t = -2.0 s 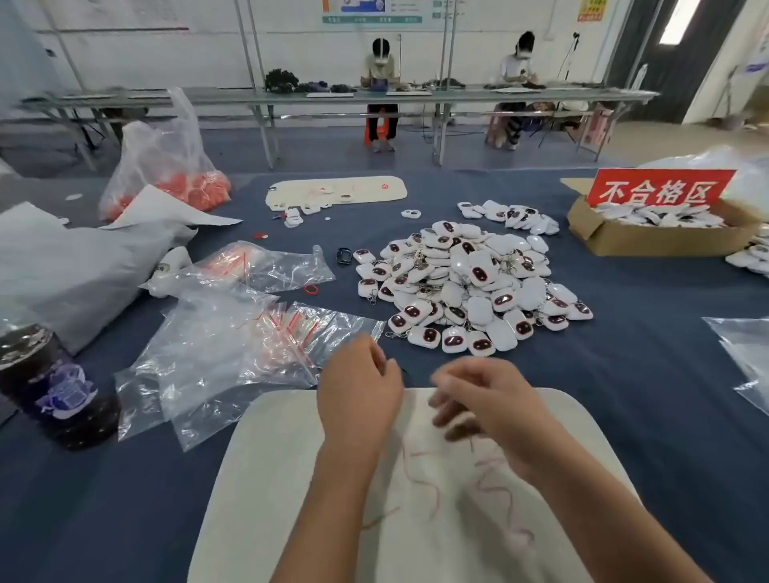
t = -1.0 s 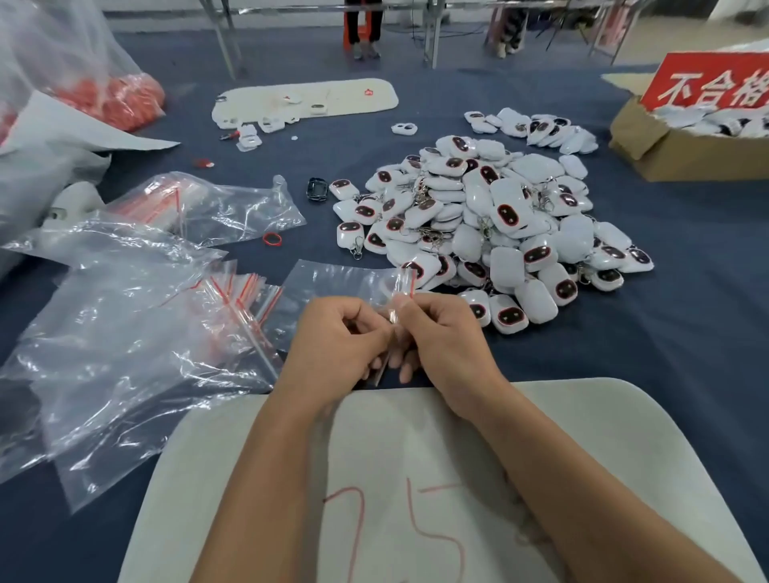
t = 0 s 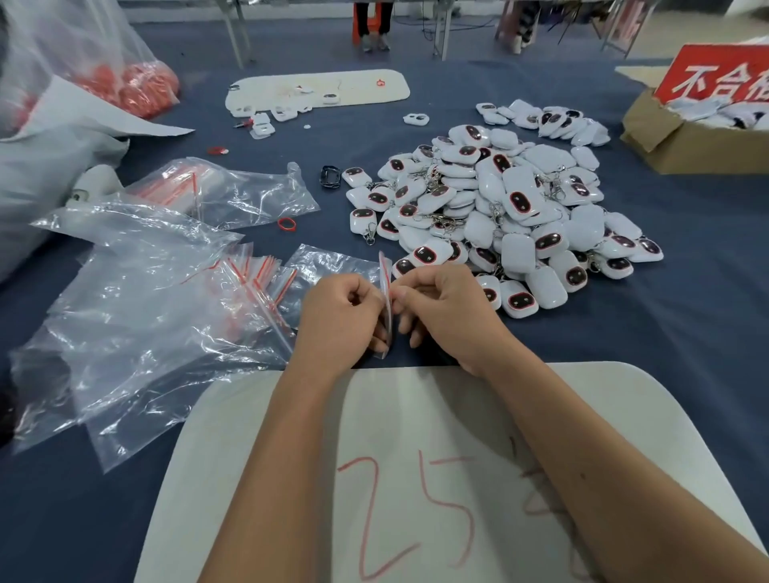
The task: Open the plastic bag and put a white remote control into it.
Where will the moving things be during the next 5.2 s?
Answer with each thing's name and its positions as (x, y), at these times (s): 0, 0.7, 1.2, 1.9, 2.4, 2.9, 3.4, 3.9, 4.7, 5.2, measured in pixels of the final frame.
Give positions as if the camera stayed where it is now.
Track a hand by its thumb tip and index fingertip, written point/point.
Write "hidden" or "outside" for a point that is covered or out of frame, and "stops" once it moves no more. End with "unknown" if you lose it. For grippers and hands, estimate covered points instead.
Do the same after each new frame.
small clear zip bag with red seal: (330, 270) (334, 265) (330, 268) (332, 251) (344, 244) (357, 273) (302, 263) stops
white remote control key fob: (430, 252) (430, 252) (430, 252) (428, 255) (427, 257) (436, 269) (425, 273) (421, 285) (420, 280) (428, 285)
large clear zip bag: (150, 315) (150, 315) (150, 315) (150, 315) (150, 315) (151, 322) (121, 343) stops
left hand: (371, 296)/(379, 313) (360, 278)/(357, 293) (364, 309)/(358, 296) (313, 297)/(323, 275) (411, 275)/(410, 271) (329, 277)/(324, 266) (394, 250)/(399, 255) (405, 266)/(396, 260) (408, 276)/(416, 279) (409, 277)/(429, 276)
right hand: (398, 288)/(392, 306) (404, 285)/(407, 305) (395, 307)/(399, 287) (401, 287)/(410, 273) (418, 257)/(432, 230) (411, 273)/(447, 260) (425, 281)/(429, 260) (418, 292)/(414, 269) (426, 288)/(421, 266) (435, 275)/(431, 278)

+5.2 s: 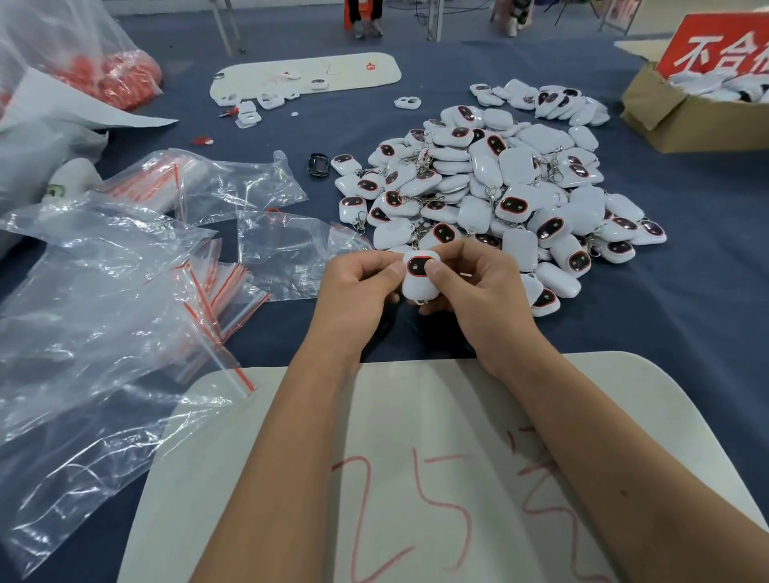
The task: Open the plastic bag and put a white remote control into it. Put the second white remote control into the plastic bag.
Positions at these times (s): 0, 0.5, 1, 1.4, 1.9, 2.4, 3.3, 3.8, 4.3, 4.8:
small clear zip bag with red seal: (288, 255) (288, 255) (284, 239) (298, 244) (360, 272) (396, 306) (306, 295) (288, 298) (290, 301) (291, 283)
white remote control key fob: (419, 274) (417, 275) (426, 262) (421, 265) (431, 260) (461, 272) (482, 253) (453, 245) (423, 253) (394, 267)
left hand: (400, 267)/(420, 265) (401, 280)/(421, 263) (358, 258)/(341, 235) (367, 267)/(339, 257) (326, 270)/(320, 242) (361, 278)/(366, 255) (434, 254)/(401, 258) (401, 278)/(392, 288) (386, 268)/(385, 279) (395, 247)/(384, 271)
right hand: (428, 264)/(423, 267) (423, 266)/(421, 272) (425, 273)/(424, 254) (423, 276)/(419, 253) (430, 269)/(429, 249) (431, 285)/(448, 266) (464, 252)/(457, 228) (439, 249)/(452, 221) (436, 249)/(443, 232) (408, 285)/(402, 272)

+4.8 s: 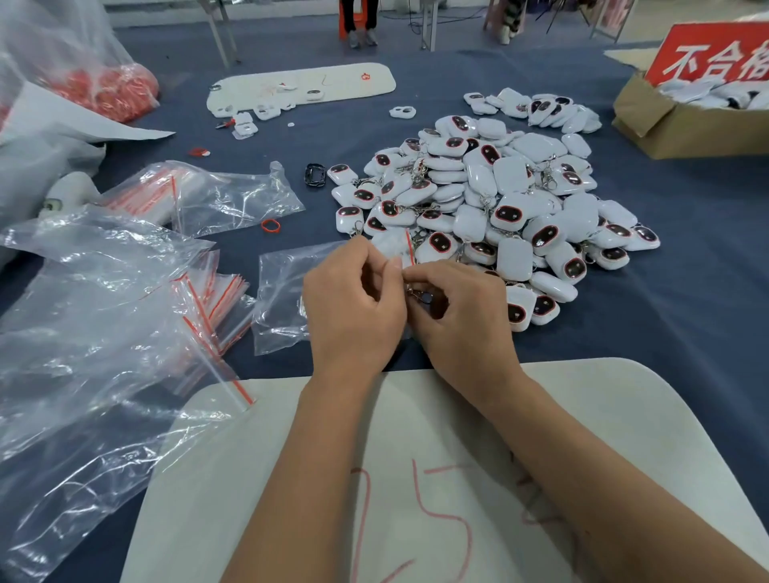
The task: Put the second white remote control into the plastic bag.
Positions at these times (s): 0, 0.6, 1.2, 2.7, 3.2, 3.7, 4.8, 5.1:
small clear zip bag with red seal: (288, 295) (274, 299) (306, 269) (294, 295) (294, 295) (294, 295) (278, 294) (276, 295)
white remote control key fob: (390, 276) (364, 287) (327, 301) (317, 315) stops
white remote control key fob: hidden hidden (404, 295) (420, 274) (423, 278) (425, 276) (439, 266) (436, 263)
left hand: (391, 257)/(381, 281) (359, 246)/(355, 274) (275, 251)/(288, 279) (418, 264)/(413, 276) (418, 268)/(414, 276) (412, 271)/(421, 270) (401, 273)/(378, 268) (408, 272)/(374, 274)
right hand: (405, 294)/(399, 282) (411, 286)/(391, 258) (399, 304)/(400, 267) (426, 281)/(399, 252) (427, 278)/(398, 253) (429, 265)/(403, 260) (435, 279)/(418, 261) (433, 275)/(435, 245)

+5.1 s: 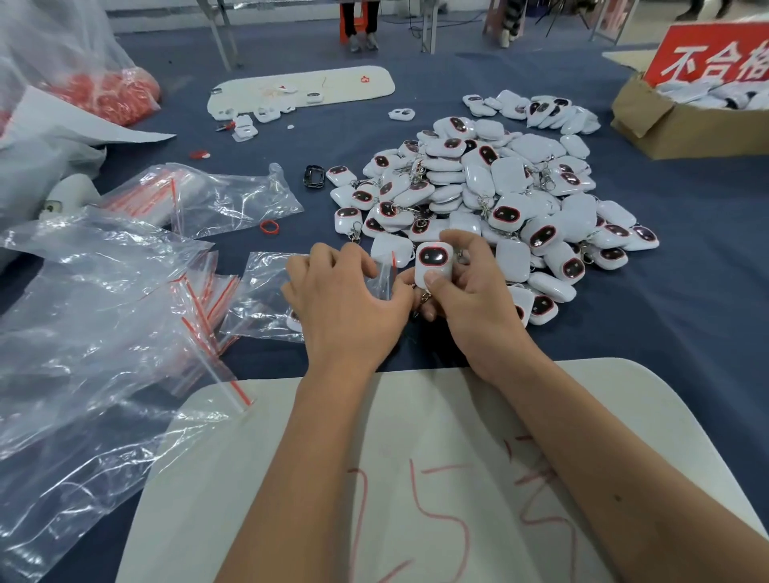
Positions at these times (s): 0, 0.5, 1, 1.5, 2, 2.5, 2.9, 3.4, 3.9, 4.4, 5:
small clear zip bag with red seal: (274, 296) (271, 296) (291, 286) (292, 278) (289, 288) (289, 295) (296, 284) (292, 298) (299, 294) stops
white remote control key fob: (434, 263) (418, 264) (400, 280) (382, 280) (378, 280) hidden hidden hidden hidden hidden hidden
white remote control key fob: hidden hidden hidden hidden hidden hidden hidden (420, 282) (425, 255) (418, 259) (414, 258)
left hand: (406, 272)/(372, 275) (366, 272)/(368, 291) (396, 271)/(390, 290) (394, 263)/(383, 283) (384, 256)/(377, 279) (379, 258)/(374, 282) (388, 260)/(381, 283) (371, 253)/(369, 278) (377, 261)/(390, 272) (393, 267)/(399, 256) (390, 266)/(392, 247)
right hand: (431, 275)/(433, 246) (423, 268)/(432, 256) (412, 269)/(432, 273) (411, 282)/(405, 272) (398, 289)/(407, 268) (416, 272)/(420, 265) (404, 297)/(380, 296) (427, 298)/(419, 265) (430, 278)/(437, 225) (433, 290)/(427, 230) (416, 275)/(414, 250)

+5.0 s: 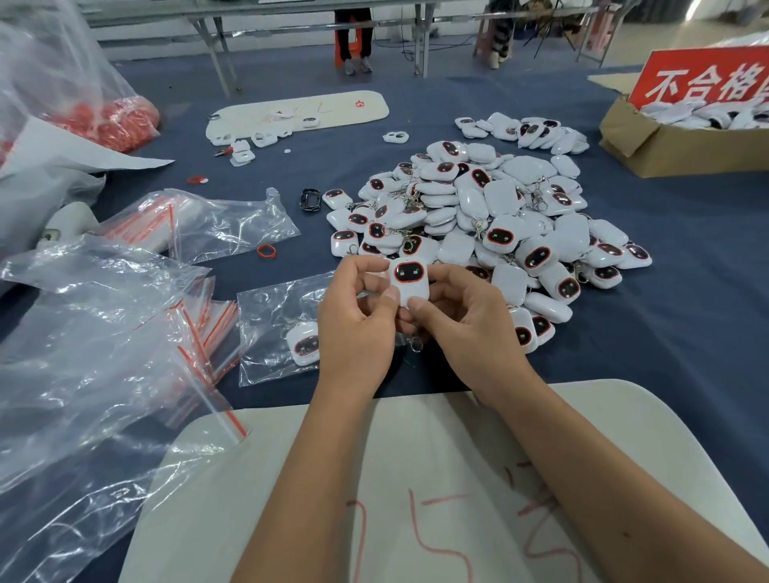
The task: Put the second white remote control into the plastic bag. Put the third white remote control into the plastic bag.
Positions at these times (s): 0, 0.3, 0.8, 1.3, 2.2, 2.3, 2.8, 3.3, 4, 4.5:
white remote control key fob: (410, 281) (406, 273) (300, 199) (294, 183) stops
white remote control key fob: hidden hidden hidden hidden (464, 295) (458, 277) (413, 286) (425, 289) stops
small empty clear plastic bag: (243, 225) (243, 225) (243, 225) (249, 212) (272, 217) stops
left hand: (386, 290)/(387, 272) (381, 283)/(379, 272) (287, 220)/(291, 217) (320, 235)/(329, 218) (390, 302)/(404, 287) (394, 285)/(404, 276) (406, 288)/(393, 281) (408, 296)/(411, 283) (412, 288)/(413, 292) (420, 289)/(418, 291)
right hand: (411, 299)/(409, 274) (410, 289)/(410, 268) (314, 235)/(309, 226) (339, 220)/(321, 201) (460, 289)/(483, 291) (463, 267)/(471, 278) (426, 304)/(432, 261) (442, 285)/(431, 267) (438, 286)/(423, 269) (436, 291)/(429, 276)

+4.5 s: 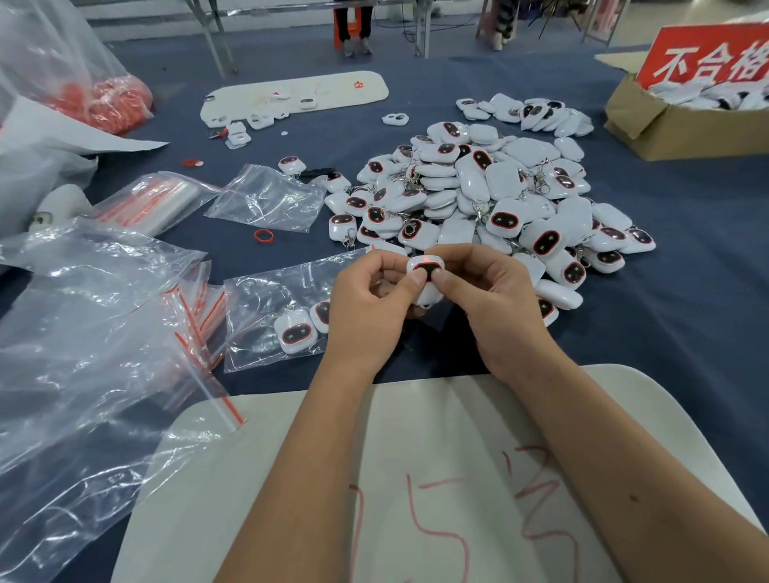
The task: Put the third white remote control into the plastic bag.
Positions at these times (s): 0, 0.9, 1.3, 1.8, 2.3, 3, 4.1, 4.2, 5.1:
small clear zip bag with red seal: (286, 310) (286, 310) (273, 315) (272, 308) (295, 298) (299, 308) (293, 319) stops
white remote control key fob: (296, 331) (296, 331) (296, 331) (296, 331) (314, 322) hidden (310, 332) stops
white remote control key fob: (425, 278) (422, 269) (428, 263) (438, 254) (423, 261) (398, 256) (333, 280) stops
white remote control key fob: hidden hidden hidden hidden hidden hidden (439, 247) (438, 248) (432, 266)
left hand: (419, 273)/(417, 275) (379, 251)/(398, 258) (398, 271)/(349, 267) (365, 278)/(374, 293) (389, 262)/(388, 282) (383, 263)/(380, 283) (410, 253)/(412, 250) (412, 248)/(417, 241) (419, 260)/(423, 275)
right hand: (435, 275)/(428, 259) (427, 280)/(427, 267) (432, 277)/(433, 265) (439, 261)/(439, 252) (426, 270)/(423, 265) (411, 297)/(384, 291) (454, 247)/(448, 260) (448, 252)/(443, 257) (448, 256)/(435, 236)

